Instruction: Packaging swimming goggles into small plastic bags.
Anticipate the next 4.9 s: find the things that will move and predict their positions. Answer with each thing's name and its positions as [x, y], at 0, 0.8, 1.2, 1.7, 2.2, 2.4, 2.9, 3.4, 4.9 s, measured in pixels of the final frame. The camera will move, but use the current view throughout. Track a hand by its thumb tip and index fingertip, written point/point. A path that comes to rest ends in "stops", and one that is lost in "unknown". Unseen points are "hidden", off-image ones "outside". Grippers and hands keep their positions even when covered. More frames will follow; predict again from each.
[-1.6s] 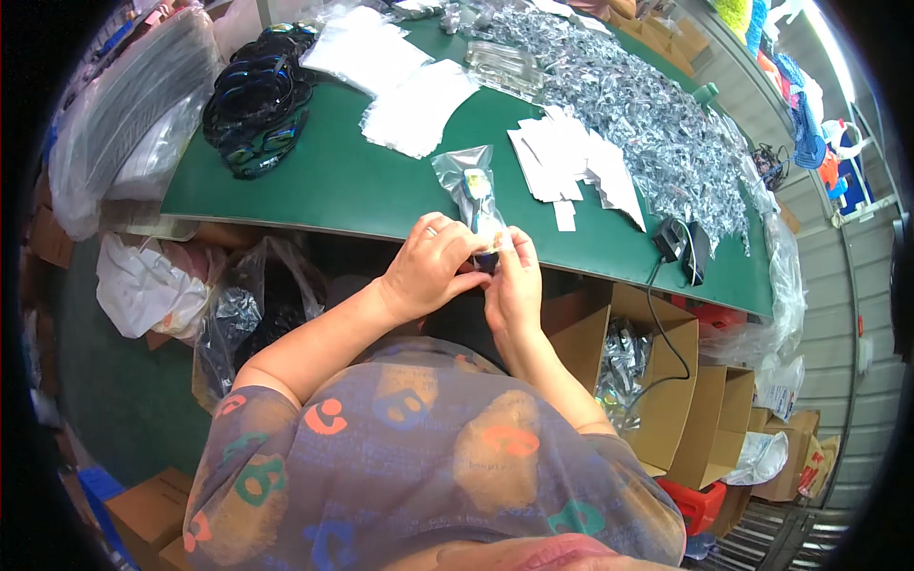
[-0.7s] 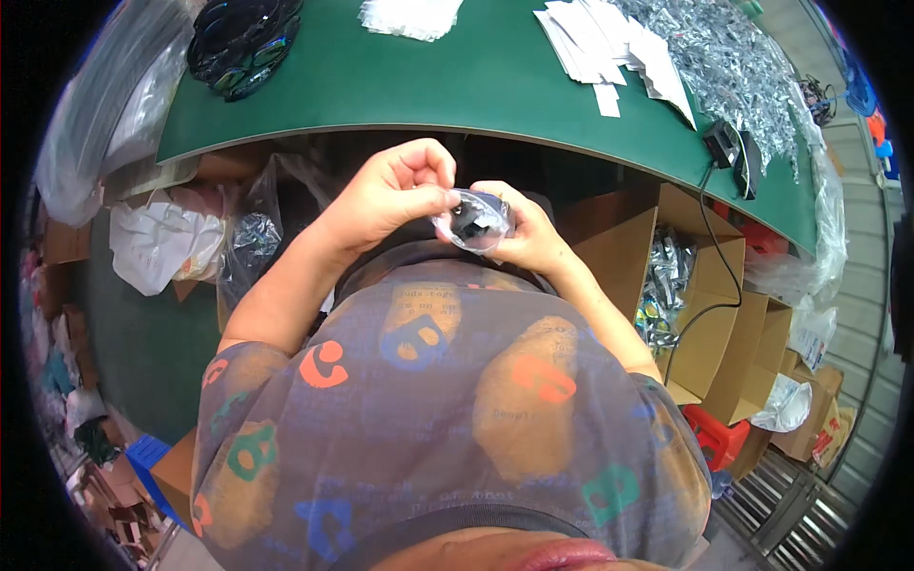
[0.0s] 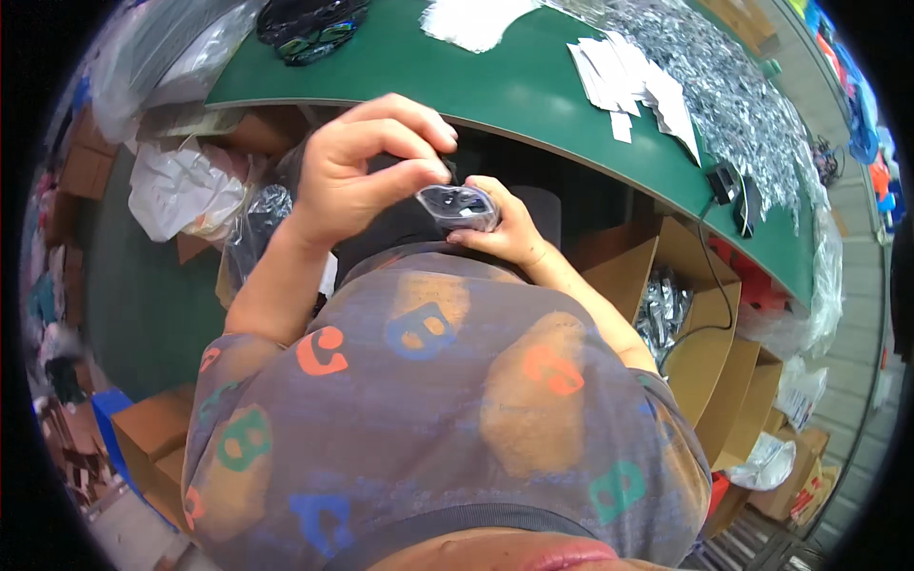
black swimming goggles in clear zip bag: [458, 208] [513, 185] [514, 183] [506, 180] [502, 183] [502, 185] [495, 184] [486, 185] [480, 185]
left hand: [434, 178]/[423, 178] [509, 175]/[505, 170] [513, 177]/[504, 168] [493, 169]/[479, 164] [494, 166]/[490, 155] [494, 188]/[503, 134] [490, 186]/[493, 126] [484, 193]/[489, 133] [485, 198]/[487, 138]
right hand: [454, 243]/[462, 187] [521, 187]/[528, 171] [540, 173]/[538, 171] [542, 172]/[531, 175] [538, 179]/[527, 182] [539, 181]/[527, 182] [519, 193]/[521, 184] [509, 195]/[508, 190] [496, 186]/[496, 187]

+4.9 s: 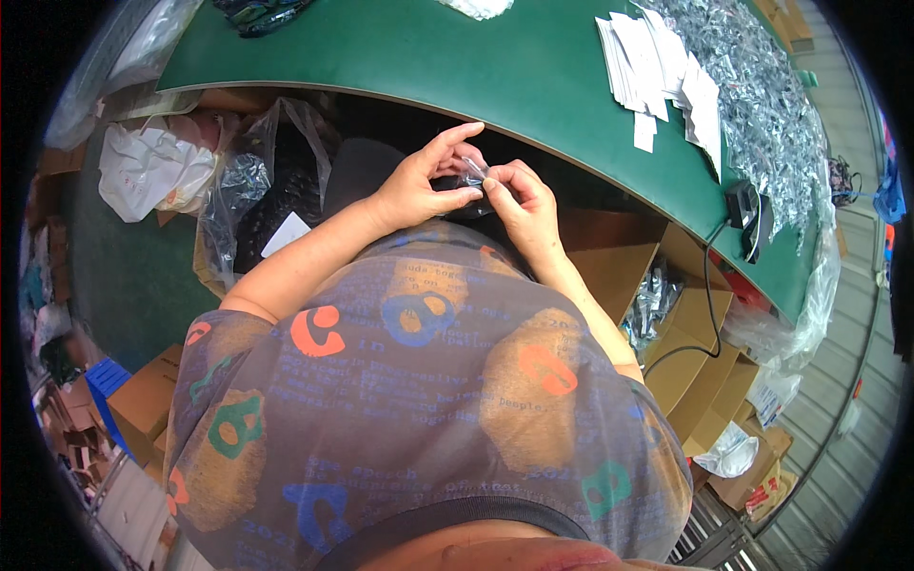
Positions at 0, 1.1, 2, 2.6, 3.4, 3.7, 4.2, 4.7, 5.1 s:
black swimming goggles in clear zip bag: [468, 183] [464, 190] [483, 218] [650, 301] hidden hidden hidden hidden hidden
black swimming goggles with mirrored lenses: [271, 17] [271, 17] [271, 17] [271, 17] hidden outside [458, 87] [429, 96] [450, 67]
left hand: [473, 199]/[481, 127] [479, 210]/[494, 139] [468, 197]/[465, 186] [377, 52]/[376, 53] unknown
right hand: [486, 184]/[486, 184] [484, 182]/[487, 182] [495, 200]/[493, 188] [687, 321]/[686, 315] [601, 188]/[611, 160] [543, 109]/[671, 16] [544, 48]/[508, 50] outside outside

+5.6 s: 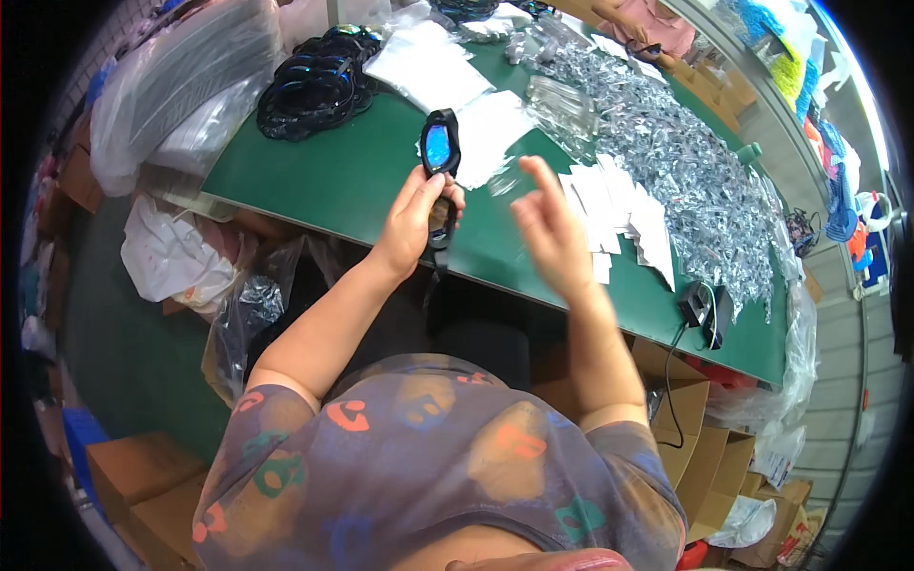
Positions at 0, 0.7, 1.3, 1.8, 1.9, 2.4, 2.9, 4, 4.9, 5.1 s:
black swimming goggles with mirrored lenses: [440, 178] [484, 240] [476, 301] [486, 274] [496, 280] [484, 289] [480, 286] [480, 298] [453, 268] [450, 270]
clear plastic goggle insert: [504, 177] [473, 260] [471, 294] [483, 268] [493, 273] [479, 294] [477, 289] [477, 304] hidden hidden
small clear earplug packet: hidden hidden [668, 187] [598, 242] [498, 295] [483, 287] [484, 284] [487, 299] hidden hidden
white paper card: hidden hidden hidden hidden hidden hidden [627, 230] [496, 283] [447, 260] [438, 264]
left hand: [434, 174]/[452, 183] [444, 256]/[456, 229] [471, 304]/[478, 301] [488, 275]/[495, 275] [492, 268]/[503, 276] [480, 301]/[496, 287] [473, 277]/[493, 284] [479, 291]/[498, 295] [452, 261]/[474, 255] [438, 260]/[478, 251]
right hand: [516, 210]/[525, 164] [479, 271]/[471, 246] [666, 186]/[673, 188] [590, 248]/[591, 234] [505, 318]/[517, 298] [625, 254]/[622, 232] [623, 245]/[626, 240] [538, 260]/[540, 255] [523, 276]/[527, 246] [494, 288]/[458, 287]

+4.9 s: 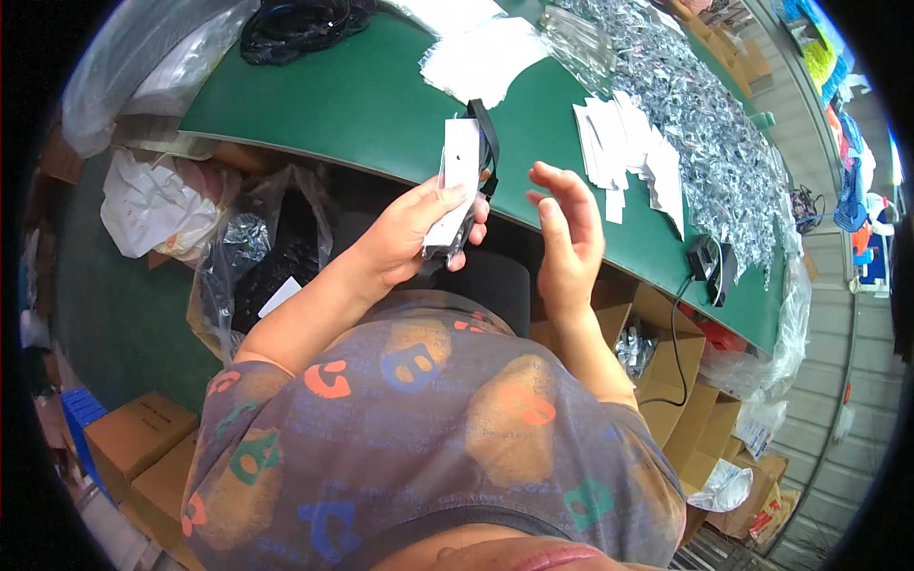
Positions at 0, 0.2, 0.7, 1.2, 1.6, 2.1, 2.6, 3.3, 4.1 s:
black swimming goggles with mirrored lenses: [464, 190] [462, 192] [465, 213] [461, 207] [459, 207] [453, 203] [469, 224] [459, 233] [417, 257]
white paper card: [454, 183] [446, 185] [455, 212] [448, 215] [443, 218] [452, 240] [466, 243] [458, 247] [399, 272]
left hand: [461, 183]/[484, 179] [448, 179]/[491, 174] [472, 244]/[479, 209] [460, 244]/[466, 220] [445, 219]/[460, 213] [429, 190]/[458, 209] [473, 240]/[484, 237] [460, 273]/[468, 253] [421, 244]/[441, 251]
right hand: [541, 205]/[547, 172] [506, 216]/[465, 214] [500, 160]/[508, 143] [491, 164]/[494, 137] [496, 177]/[497, 148] [488, 183]/[494, 168] [481, 179]/[497, 161] [495, 175]/[501, 171] [466, 230]/[450, 205]

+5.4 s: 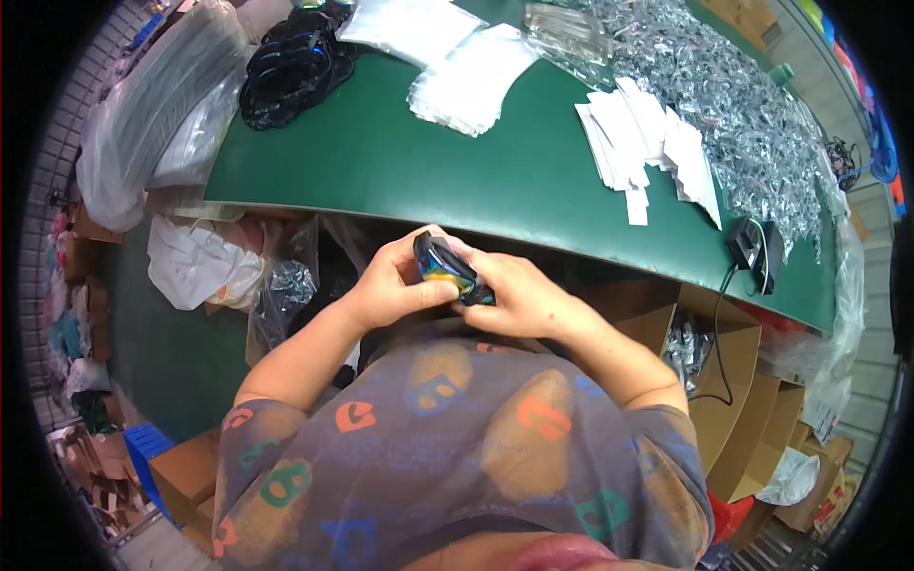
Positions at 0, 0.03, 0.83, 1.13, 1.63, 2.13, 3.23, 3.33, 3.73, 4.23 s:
black swimming goggles with mirrored lenses: [451, 270] [453, 267] [584, 183] [574, 184] [572, 181] [561, 199] [542, 230] [530, 241] [565, 231] [802, 225]
small clear zip bag: hidden hidden [460, 86] [467, 96] [476, 123] [466, 204] [478, 212] [494, 217] [514, 219] [574, 198]
left hand: [444, 292]/[455, 243] [450, 283]/[458, 254] [448, 78]/[450, 74] [448, 126]/[441, 119] [441, 147]/[451, 137] [471, 188]/[469, 186] [454, 215]/[449, 208] [471, 241]/[464, 227] [481, 228]/[486, 213] [530, 187]/[533, 180]
right hand: [463, 310]/[465, 276] [454, 312]/[461, 277] [584, 178]/[561, 185] [570, 183]/[553, 188] [566, 183]/[553, 191] [536, 223]/[526, 202] [507, 255]/[517, 226] [495, 257]/[502, 241] [530, 241]/[542, 216] [792, 238]/[797, 244]

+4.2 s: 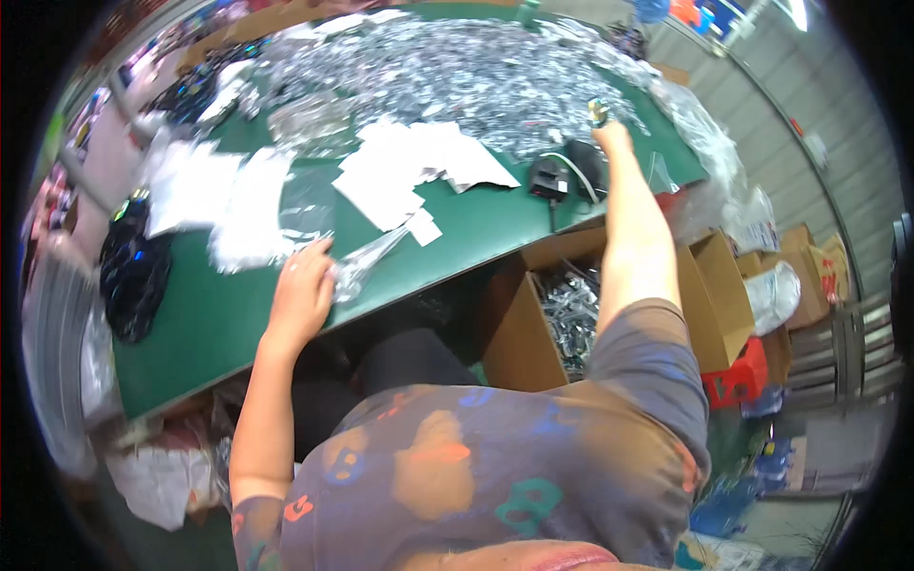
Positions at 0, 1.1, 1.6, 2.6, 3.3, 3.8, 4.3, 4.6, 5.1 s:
black swimming goggles with mirrored lenses: [597, 114] [244, 260] [283, 251] [362, 301] [344, 301] [316, 301] [320, 281] [318, 284] [325, 277]
small clear zip bag: [366, 258] [288, 295] [275, 276] [303, 268] [304, 257] [276, 277] [296, 248] [295, 252] [310, 263]
left hand: [327, 276]/[326, 269] [266, 283]/[258, 271] [259, 279]/[256, 278] [323, 304]/[318, 300] [320, 319]/[308, 298] [275, 285]/[298, 270] [282, 307]/[284, 281] [306, 305]/[298, 294] [326, 311]/[325, 305]
right hand: [596, 131]/[605, 132] [269, 300]/[265, 252] [281, 288]/[288, 252] [350, 289]/[351, 306] [345, 310]/[333, 294] [347, 333]/[337, 275] [349, 321]/[336, 274] [344, 321]/[337, 277] [357, 287]/[358, 271]

